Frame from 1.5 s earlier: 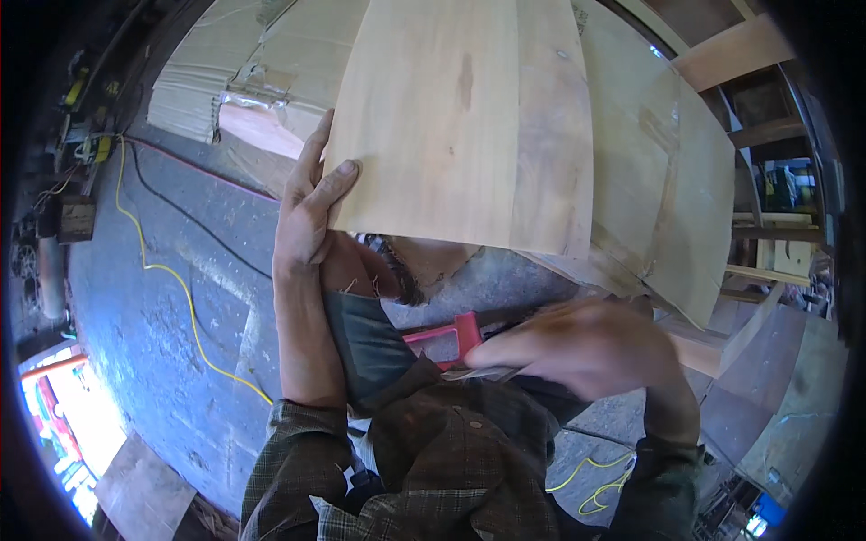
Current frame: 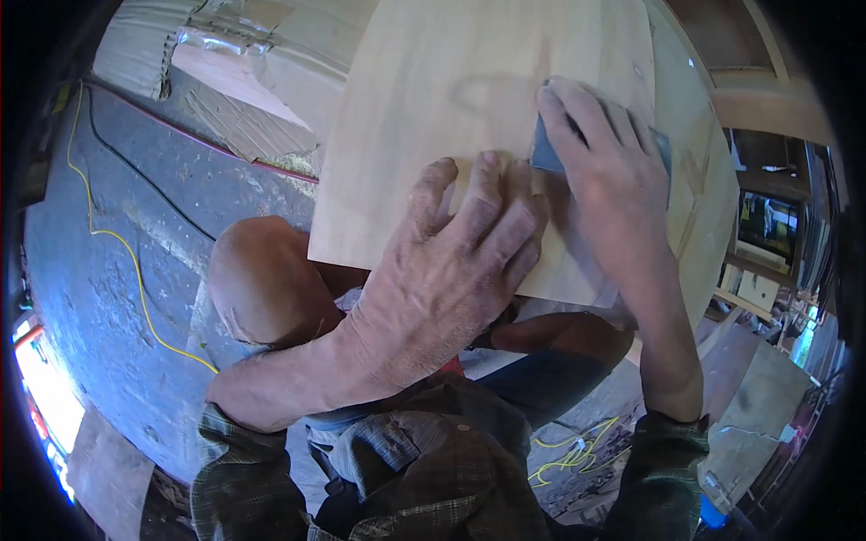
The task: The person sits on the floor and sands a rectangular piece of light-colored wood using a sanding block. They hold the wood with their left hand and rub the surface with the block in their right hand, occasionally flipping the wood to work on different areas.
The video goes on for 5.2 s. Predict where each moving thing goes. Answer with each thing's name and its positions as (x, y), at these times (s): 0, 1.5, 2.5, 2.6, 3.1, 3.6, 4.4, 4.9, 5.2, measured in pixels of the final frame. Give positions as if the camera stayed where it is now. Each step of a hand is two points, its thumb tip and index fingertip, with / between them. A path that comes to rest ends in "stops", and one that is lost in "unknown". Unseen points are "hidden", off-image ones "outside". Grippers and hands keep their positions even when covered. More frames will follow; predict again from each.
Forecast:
light-colored rectangular wooden board: (501, 95) (489, 87) (491, 103) (489, 109) (482, 116) (562, 103) (535, 72) (511, 59) (506, 76)
dark gray sanding block: (595, 151) (590, 92) (558, 197) (554, 222) (563, 166) (621, 213) (664, 254) (650, 201) (644, 147)
left hand: (479, 260)/(532, 203) (493, 262)/(524, 217) (407, 225)/(407, 126) (405, 221)/(411, 127) (393, 190)/(415, 104) (427, 265)/(406, 101) (517, 71)/(516, 9) (514, 6)/outside outside
right hand: (569, 140)/(550, 90) (556, 97)/(535, 47) (527, 220)/(505, 150) (513, 228)/(503, 164) (544, 200)/(518, 121) (689, 150)/(698, 133) (666, 268)/(682, 238) (642, 221)/(647, 173) (626, 149)/(624, 119)

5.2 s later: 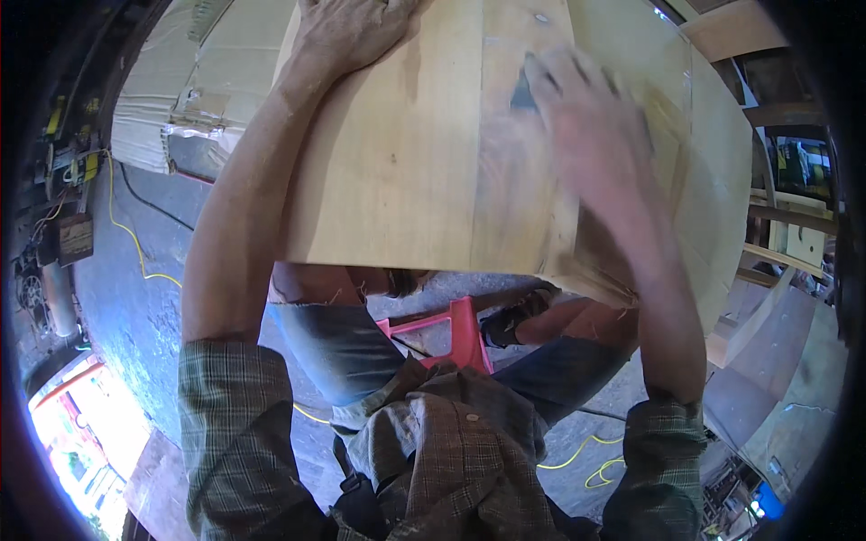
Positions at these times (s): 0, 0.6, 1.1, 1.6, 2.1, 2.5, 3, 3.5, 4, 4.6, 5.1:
light-colored rectangular wooden board: (433, 81) (438, 87) (431, 91) (434, 87) (440, 64) (443, 72) stops
dark gray sanding block: (575, 101) (560, 69) (553, 197) (533, 145) (560, 79) (598, 84) (617, 70) (607, 79) (617, 50) (601, 40) (597, 95)
right hand: (553, 111)/(544, 81) (546, 114)/(531, 69) (510, 188)/(510, 166) (494, 171)/(502, 138) (514, 113)/(510, 71) (570, 99)/(556, 58) (581, 80)/(574, 48) (602, 81)/(570, 44) (578, 65)/(575, 42) (567, 67)/(549, 20) (555, 95)/(545, 57)

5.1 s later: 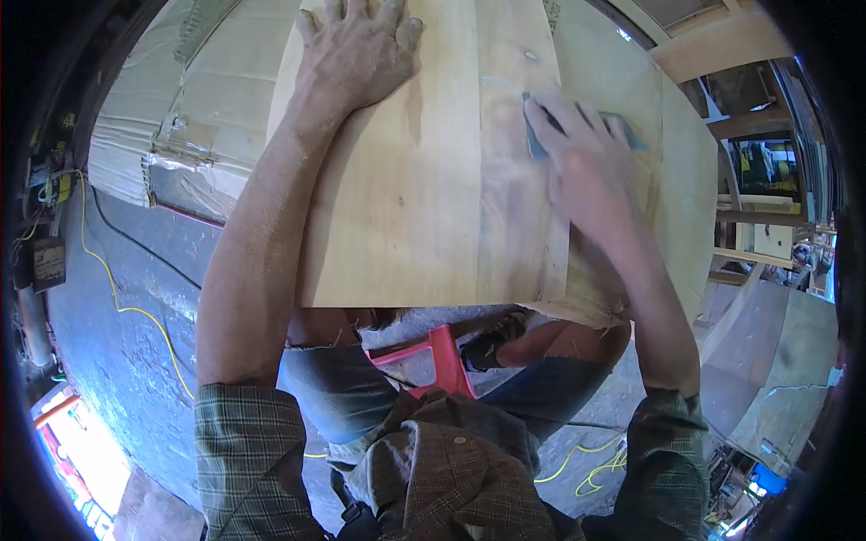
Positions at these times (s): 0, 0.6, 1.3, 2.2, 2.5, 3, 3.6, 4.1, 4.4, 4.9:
dark gray sanding block: (579, 133) (659, 152) (584, 149) (576, 99) (574, 95) (572, 122) (573, 81) (506, 3) (534, 77) (525, 17)
left hand: (405, 27)/outside (402, 25)/outside (408, 26)/outside (410, 27)/(392, 2) (415, 28)/(398, 5) (403, 25)/(386, 1) (408, 24)/outside (417, 30)/outside stops
right hand: (540, 133)/(531, 97) (657, 179)/(634, 124) (590, 159)/(558, 113) (581, 120)/(551, 84) (578, 110)/(552, 85) (559, 125)/(541, 94) (549, 90)/(532, 57) (495, 18)/outside (516, 78)/(491, 52) (531, 17)/(516, 4)

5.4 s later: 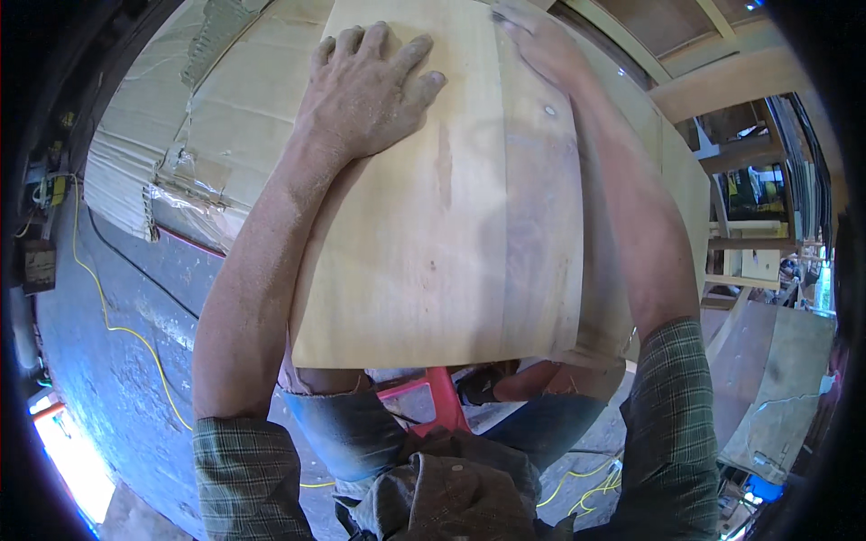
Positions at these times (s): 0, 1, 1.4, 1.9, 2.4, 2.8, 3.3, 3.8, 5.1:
light-colored rectangular wooden board: (447, 160) (434, 154) (442, 164) (440, 159) (442, 210) (430, 242) (431, 163) (420, 156) (373, 148)
dark gray sanding block: (521, 23) (508, 154) (503, 99) (503, 308) (642, 363) (568, 307) (528, 281) (450, 31) (344, 127)
left hand: (428, 77)/(419, 38) (415, 61)/(406, 38) (427, 51)/(413, 39) (412, 52)/(395, 32) (295, 256)/(269, 220) (318, 281)/(323, 254) (337, 262)/(352, 241) (353, 279)/(364, 257) (332, 293)/(360, 280)
right hand: (510, 33)/(499, 15) (482, 193)/(469, 147) (484, 129)/(470, 97) (483, 342)/(461, 312) (633, 387)/(641, 358) (551, 326)/(542, 298) (513, 303)/(499, 269) (435, 47)/(426, 29) (358, 173)/(324, 140)

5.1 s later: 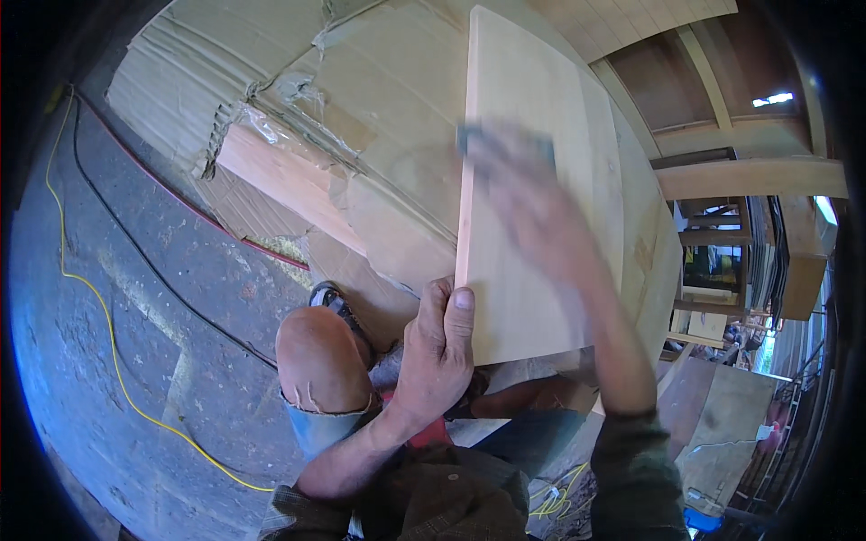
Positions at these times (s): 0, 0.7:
light-colored rectangular wooden board: (539, 183) (554, 194)
dark gray sanding block: (505, 149) (552, 318)
left hand: (466, 293)/(468, 286) (450, 274)/(474, 288)
right hand: (500, 193)/(480, 150) (536, 355)/(526, 314)

